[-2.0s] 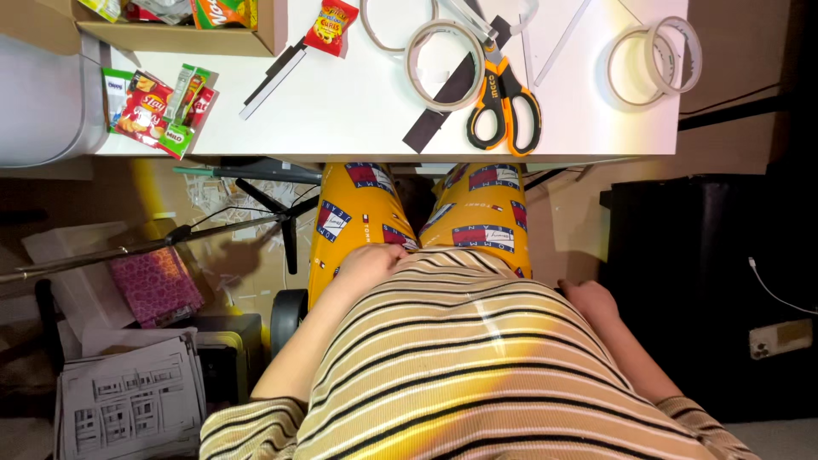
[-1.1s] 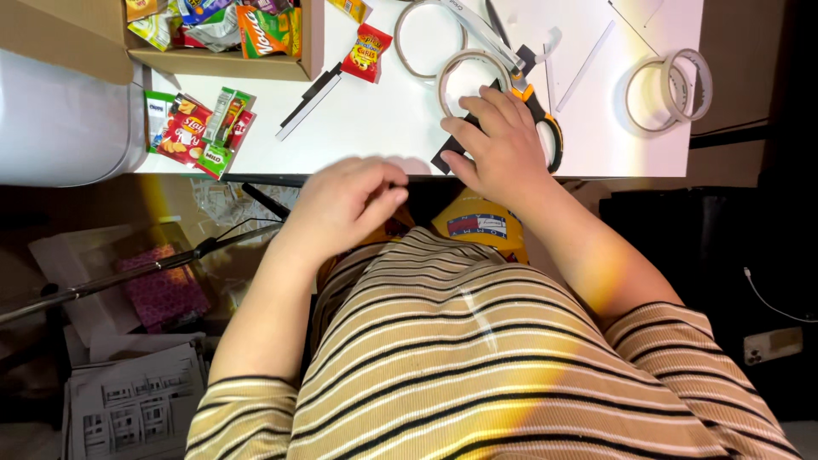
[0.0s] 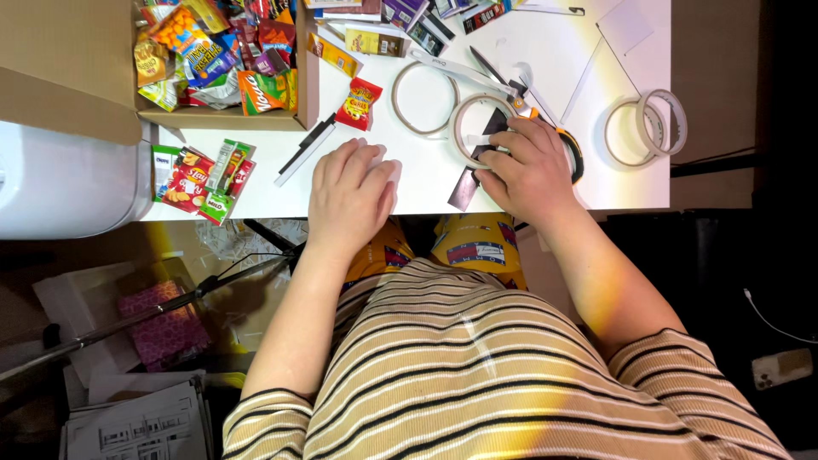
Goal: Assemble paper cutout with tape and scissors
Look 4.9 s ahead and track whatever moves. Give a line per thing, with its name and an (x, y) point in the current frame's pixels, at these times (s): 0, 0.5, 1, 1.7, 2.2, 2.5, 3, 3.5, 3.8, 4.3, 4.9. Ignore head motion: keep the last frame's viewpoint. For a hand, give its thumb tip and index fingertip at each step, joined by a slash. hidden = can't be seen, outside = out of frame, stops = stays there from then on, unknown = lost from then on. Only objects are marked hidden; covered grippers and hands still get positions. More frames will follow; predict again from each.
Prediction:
thin white tape roll: (424, 97) (423, 97) (427, 139) (425, 149) (423, 144) (421, 144) (419, 149) stops
wide clear tape roll: (486, 130) (486, 122) (492, 115) (494, 113) (508, 100) (532, 84) (541, 73) (537, 81) (534, 85) (530, 92) (530, 92)
orange and black scissors: (539, 120) (539, 120) (539, 120) (539, 120) (539, 123) (559, 110) (562, 91) (558, 123) stops
white craft tweezers: (465, 73) (465, 73) (465, 73) (465, 73) (467, 88) (484, 81) (493, 53) (472, 107) stops
glossy black paper strip: (470, 179) (470, 179) (470, 179) (470, 179) (470, 183) (495, 167) (500, 164) (505, 155) stops
dark printed paper cutout with white back: (432, 33) (432, 33) (432, 33) (432, 33) (432, 33) (432, 33) (432, 33) (432, 33) (432, 33) (431, 35) (461, 54)
left hand: (391, 178)/(391, 165) (426, 146)/(436, 127) (427, 177)/(441, 169) (428, 190)/(440, 178) (425, 188)/(432, 180) (427, 189)/(433, 179) (432, 188)/(432, 181) (418, 277)/(424, 262) (405, 277)/(413, 261) (387, 265)/(398, 255) (386, 256)/(391, 245)
right hand: (478, 165)/(482, 156) (474, 160)/(480, 150) (479, 150)/(488, 142) (471, 141)/(456, 135) (473, 121)/(455, 108) (503, 105)/(478, 99) (481, 103)/(476, 89) (482, 98)/(479, 87) (479, 65)/(475, 57) (451, 55)/(447, 38) (477, 77)/(485, 81)

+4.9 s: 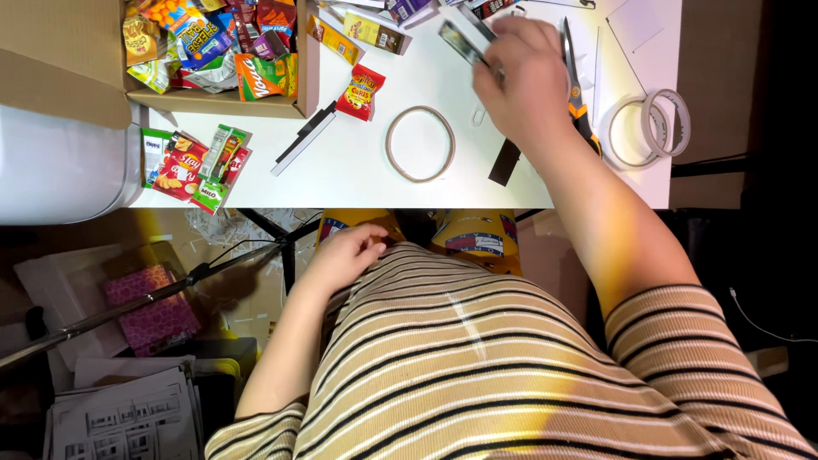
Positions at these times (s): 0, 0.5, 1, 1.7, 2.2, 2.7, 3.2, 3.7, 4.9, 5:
thin white tape roll: (421, 143) (421, 143) (421, 143) (436, 129) (487, 155) (475, 208) (480, 196) (485, 168) (477, 169) (478, 168)
dark printed paper cutout with white back: (468, 41) (389, 178) (399, 196) (370, 179) (412, 179) (401, 177) (401, 177) (402, 176) (397, 191) (395, 196)
left hand: (382, 247)/(387, 235) (388, 203)/(370, 177) (375, 214)/(373, 193) (364, 192)/(354, 162) (418, 201)/(401, 173) (439, 233)/(451, 209) (430, 229)/(428, 222) (392, 210)/(394, 188) (394, 222)/(396, 200) (395, 222)/(397, 202)
right hand: (483, 66)/(491, 71) (387, 219)/(398, 223) (429, 203)/(426, 197) (439, 163)/(435, 162) (467, 200)/(464, 191) (452, 235)/(444, 223) (453, 225)/(445, 213) (429, 219)/(443, 211) stops

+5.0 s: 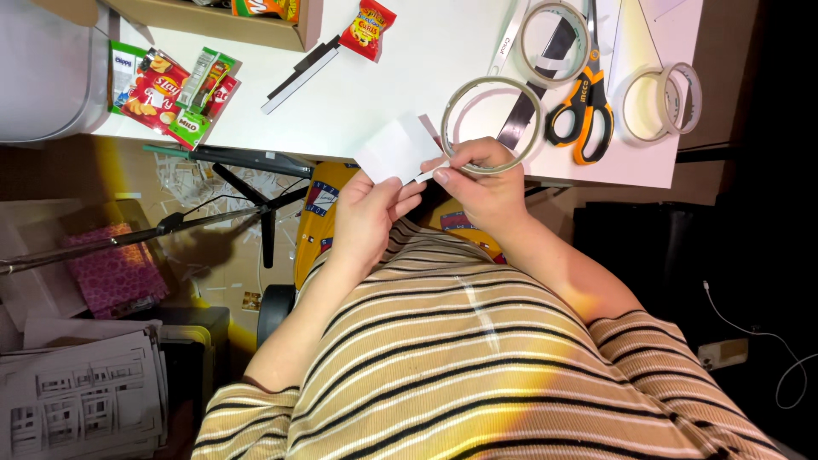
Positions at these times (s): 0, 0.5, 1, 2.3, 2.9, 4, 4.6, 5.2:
thin white tape roll: (492, 125) (549, 110) (550, 116) (548, 136) (551, 144) (554, 146) (515, 128) (518, 114)
dark printed paper cutout with white back: (397, 152) (417, 179) (418, 176) (394, 146) (408, 142) (416, 194) (427, 126) (413, 105)
left hand: (396, 180)/(398, 160) (393, 186)/(401, 170) (391, 180)/(392, 173) (384, 177)/(340, 132) (392, 178)/(348, 131) (409, 192)/(395, 119) (410, 177)/(418, 150) (397, 183)/(419, 144)
right hand: (433, 174)/(449, 165) (480, 153)/(507, 143) (490, 154)/(515, 143) (448, 177)/(493, 149) (446, 169)/(503, 137) (464, 184)/(500, 142) (449, 131)/(480, 111) (453, 144)/(471, 130)

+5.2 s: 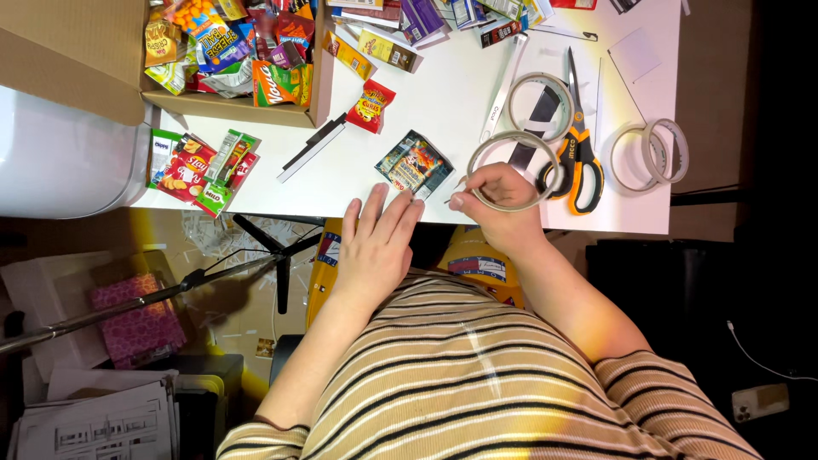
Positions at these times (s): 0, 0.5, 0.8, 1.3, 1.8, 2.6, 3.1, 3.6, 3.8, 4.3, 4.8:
thin white tape roll: (511, 171) (497, 171) (491, 176) (488, 176) (470, 189) (467, 188) (507, 188) (476, 216) (478, 217) (483, 214) (452, 176)
dark printed paper cutout with white back: (414, 166) (417, 174) (413, 184) (404, 185) (375, 205) (371, 224) (357, 221) (362, 215) (367, 216) stops
left hand: (402, 235)/(421, 200) (400, 245)/(420, 205) (400, 249)/(414, 218) (403, 211)/(381, 186) (375, 226)/(371, 211) (366, 243)/(364, 231) (354, 244)/(346, 228) (362, 240)/(354, 223) (366, 241)/(359, 224) stops
right hand: (453, 199)/(469, 185) (449, 204)/(457, 192) (445, 207)/(453, 197) (430, 193)/(447, 178) (404, 203)/(430, 182) (419, 192)/(442, 181) (455, 187)/(483, 178) (429, 225)/(454, 214) (430, 225)/(456, 212) (432, 228)/(450, 210) (463, 193)/(464, 195)

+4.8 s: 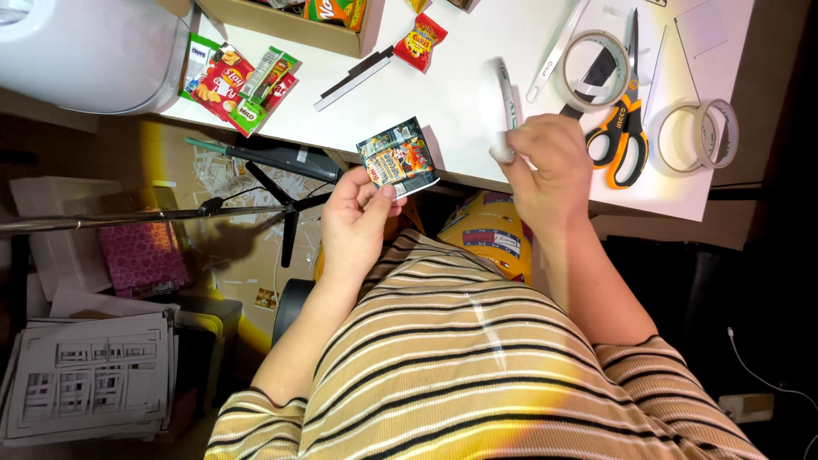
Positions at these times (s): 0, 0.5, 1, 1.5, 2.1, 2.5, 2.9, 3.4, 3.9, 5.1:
thin white tape roll: (504, 107) (476, 108) (473, 99) stops
dark printed paper cutout with white back: (397, 160) (397, 162) (417, 185) (402, 163) (364, 170) (318, 124) (251, 54) (261, 54) stops
miniature red snack packet: (419, 43) (419, 43) (419, 43) (419, 43) (419, 43) (419, 43) (421, 38) (422, 54) outside hidden
yellow-brown paper cutout with white back: outside outside outside outside outside outside outside outside outside (427, 89)
left hand: (389, 188)/(383, 170) (383, 190)/(373, 167) (400, 200)/(402, 178) (400, 192)/(387, 183) (372, 176)/(385, 143) (323, 139)/(335, 156) (270, 91)/(282, 73) (402, 172)/(409, 160) (417, 190)/(424, 178) (412, 174)/(413, 148)
right hand: (500, 143)/(502, 143) (467, 146)/(481, 141) (429, 194)/(422, 167) (423, 176)/(425, 149) (393, 182)/(389, 160) (389, 122)/(384, 105) (433, 77)/(428, 79) (449, 69)/(441, 56) (381, 21)/(379, 10) (443, 115)/(445, 109)

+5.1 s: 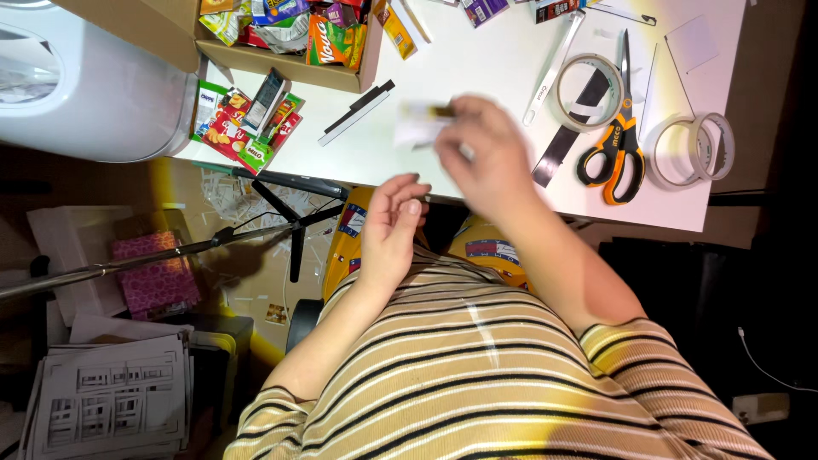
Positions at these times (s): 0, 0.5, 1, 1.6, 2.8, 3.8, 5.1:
thin white tape roll: (470, 141) (470, 141) (475, 133) (518, 167) (499, 195) (396, 205) (395, 213)
yellow-brown paper cutout with white back: (426, 124) (404, 205) (413, 207) (413, 203) (420, 190) (365, 212) (367, 216)
left hand: (415, 201)/(414, 176) (382, 210)/(396, 184) (405, 209)/(385, 169) (399, 214)/(423, 200) (420, 218)/(432, 198) (367, 228)/(374, 207) (360, 231)/(373, 210)
right hand: (443, 143)/(444, 139) (431, 203)/(416, 190) (483, 165)/(477, 158) (480, 191)/(489, 174) (445, 212)/(464, 204) (372, 213)/(389, 204) (369, 215)/(383, 210)

